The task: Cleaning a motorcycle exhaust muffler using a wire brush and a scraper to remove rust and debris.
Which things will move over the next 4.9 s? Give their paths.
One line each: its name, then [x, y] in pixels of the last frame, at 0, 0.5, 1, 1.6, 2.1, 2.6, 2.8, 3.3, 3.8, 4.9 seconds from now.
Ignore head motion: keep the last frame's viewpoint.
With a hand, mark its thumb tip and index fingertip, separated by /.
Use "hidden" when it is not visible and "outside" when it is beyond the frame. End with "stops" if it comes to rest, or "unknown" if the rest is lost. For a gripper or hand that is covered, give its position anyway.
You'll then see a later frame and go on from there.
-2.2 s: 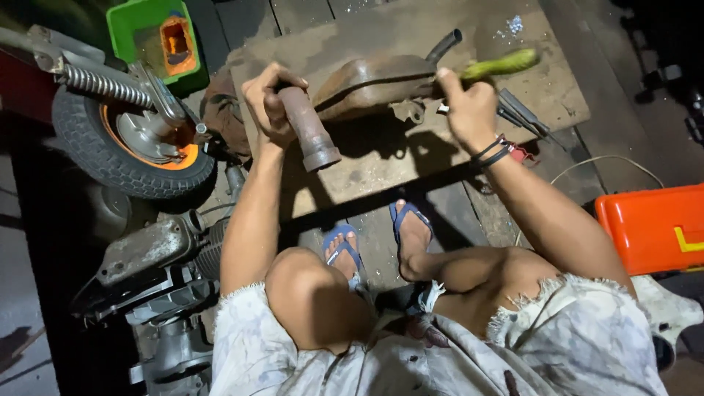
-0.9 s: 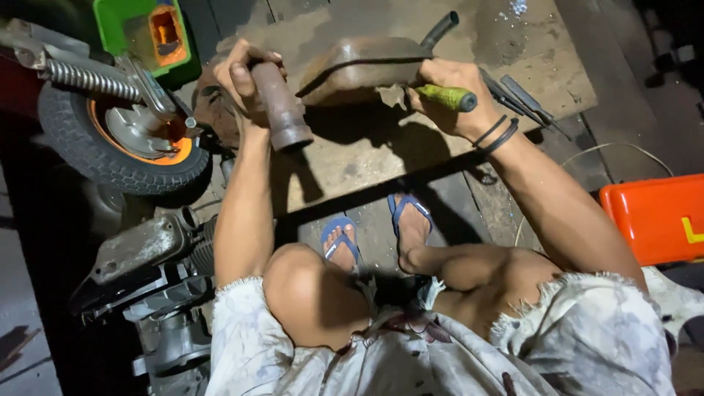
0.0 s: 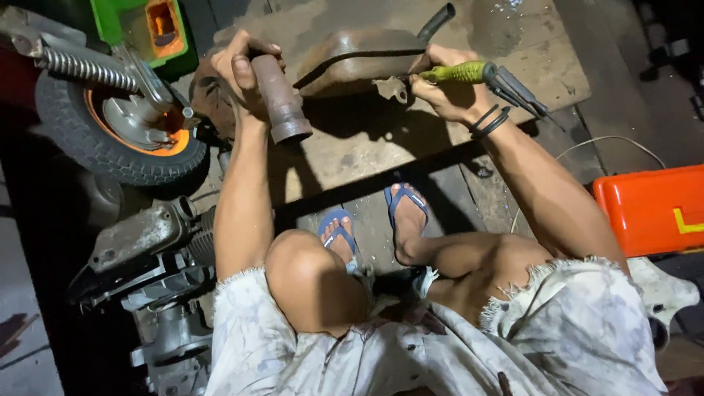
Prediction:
rusty exhaust muffler: [347, 63] [347, 54] [346, 58] [345, 55] [339, 46] [342, 54] [342, 52] [344, 53] stops
yellow-green handled screwdriver: [448, 74] [453, 59] [453, 58] [462, 46] [457, 49] [457, 48] [476, 46] [473, 62] [466, 53] [468, 59]
left hand: [237, 63]/[278, 55] [231, 47]/[271, 45] [232, 51]/[270, 49] [229, 44]/[270, 40] [223, 41]/[269, 37] [230, 43]/[270, 42] [230, 45]/[269, 47] stops
right hand: [417, 78]/[424, 79] [413, 69]/[420, 68] [418, 70]/[419, 67] [419, 61]/[421, 60] [414, 60]/[422, 60] [421, 62]/[421, 59] [433, 54]/[442, 58] [432, 59]/[441, 70] [424, 57]/[437, 70] [425, 57]/[435, 70]

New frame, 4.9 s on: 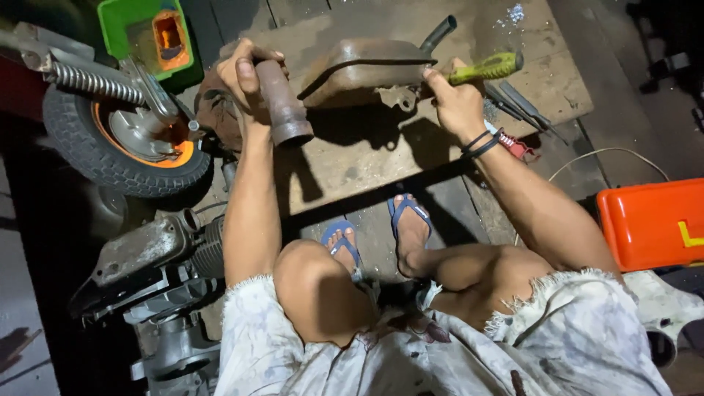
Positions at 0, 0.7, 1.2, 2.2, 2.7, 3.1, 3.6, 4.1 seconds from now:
yellow-green handled screwdriver: [471, 73] [459, 69] [449, 69] [457, 74] [454, 76] [454, 71] [464, 68] [460, 69]
right hand: [428, 70]/[438, 83] [419, 68]/[431, 86] [416, 67]/[433, 84] [417, 72]/[426, 84] [419, 70]/[426, 84] [422, 79]/[420, 83] [420, 70]/[435, 87] [419, 69]/[432, 87]

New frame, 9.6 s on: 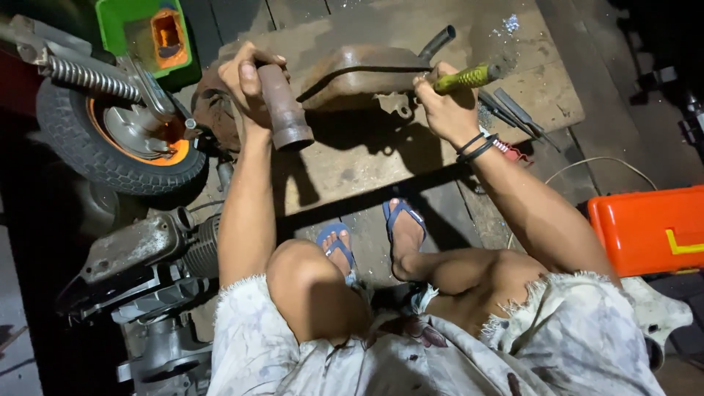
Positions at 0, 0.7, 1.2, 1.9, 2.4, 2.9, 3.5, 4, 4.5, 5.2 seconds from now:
rusty exhaust muffler: [350, 78] [348, 80] [349, 80] [352, 79] [351, 85] [350, 85] [347, 87] [350, 87] [350, 85] [351, 93]
yellow-green handled screwdriver: [454, 79] [450, 81] [450, 80] [456, 81] [454, 92] [455, 82] [436, 92] [444, 92] [466, 119] [438, 177]
left hand: [245, 65]/[281, 68] [246, 70]/[281, 71] [243, 69]/[281, 68] [245, 70]/[281, 70] [249, 69]/[284, 71] [247, 73]/[283, 72] [248, 76]/[285, 76] [249, 77]/[284, 76] [246, 73]/[284, 73] [279, 98]/[272, 110]
right hand: [420, 85]/[424, 97] [418, 80]/[435, 97] [415, 86]/[425, 95] [415, 78]/[432, 99] [419, 78]/[434, 97] [419, 75]/[433, 91] [417, 80]/[437, 96] [418, 79]/[434, 97] [449, 102]/[456, 104] [446, 108]/[453, 103]

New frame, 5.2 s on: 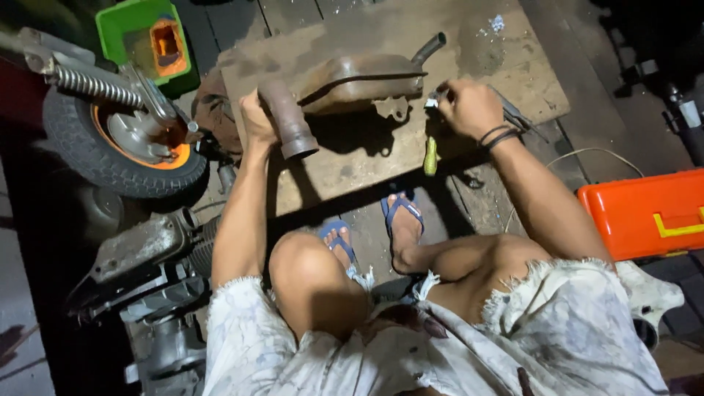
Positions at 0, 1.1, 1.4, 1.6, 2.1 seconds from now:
rusty exhaust muffler: [348, 86] [396, 62] [383, 60] [384, 60] [321, 56]
left hand: [279, 91]/[272, 103] [400, 91]/[381, 91] [390, 90]/[373, 86] [385, 90]/[361, 97] [277, 76]/[260, 72]

